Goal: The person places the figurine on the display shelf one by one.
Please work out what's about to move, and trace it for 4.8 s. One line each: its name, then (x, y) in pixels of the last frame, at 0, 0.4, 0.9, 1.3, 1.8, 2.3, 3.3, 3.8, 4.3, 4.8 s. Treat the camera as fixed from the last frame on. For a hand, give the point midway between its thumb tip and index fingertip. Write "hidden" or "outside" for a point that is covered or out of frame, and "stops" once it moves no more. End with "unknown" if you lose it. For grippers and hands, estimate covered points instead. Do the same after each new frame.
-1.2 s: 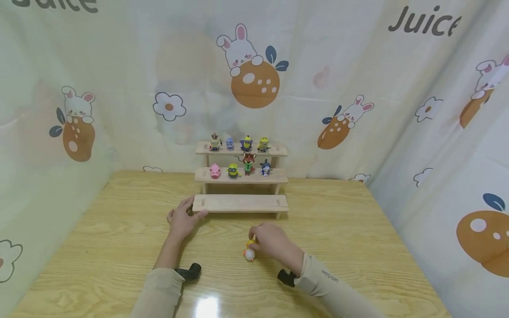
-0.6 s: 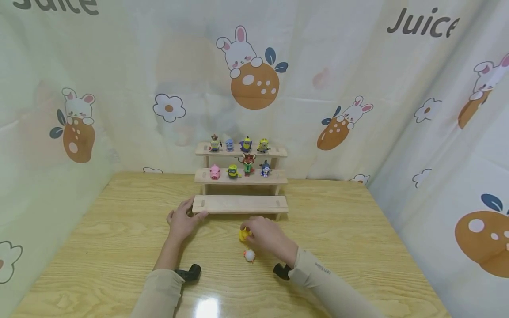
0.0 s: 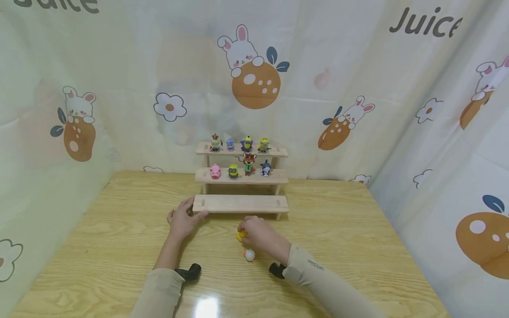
yellow duck figurine: (241, 235) (240, 233) (222, 208) (215, 201) stops
white and orange figurine: (250, 254) (250, 254) (250, 254) (250, 254) (250, 254) (250, 254) (249, 254) (253, 242) (256, 232) (242, 213)
right hand: (249, 234) (247, 229) (231, 205) (223, 198) (221, 196) (227, 196) (257, 253) (259, 239) (260, 228) (249, 211)

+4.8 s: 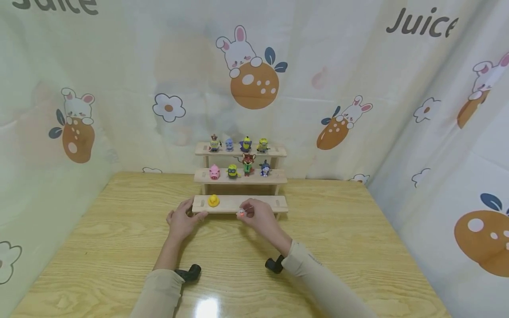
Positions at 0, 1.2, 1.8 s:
white and orange figurine: (242, 213) (231, 198) (231, 197)
right hand: (248, 211) (237, 196) (238, 194)

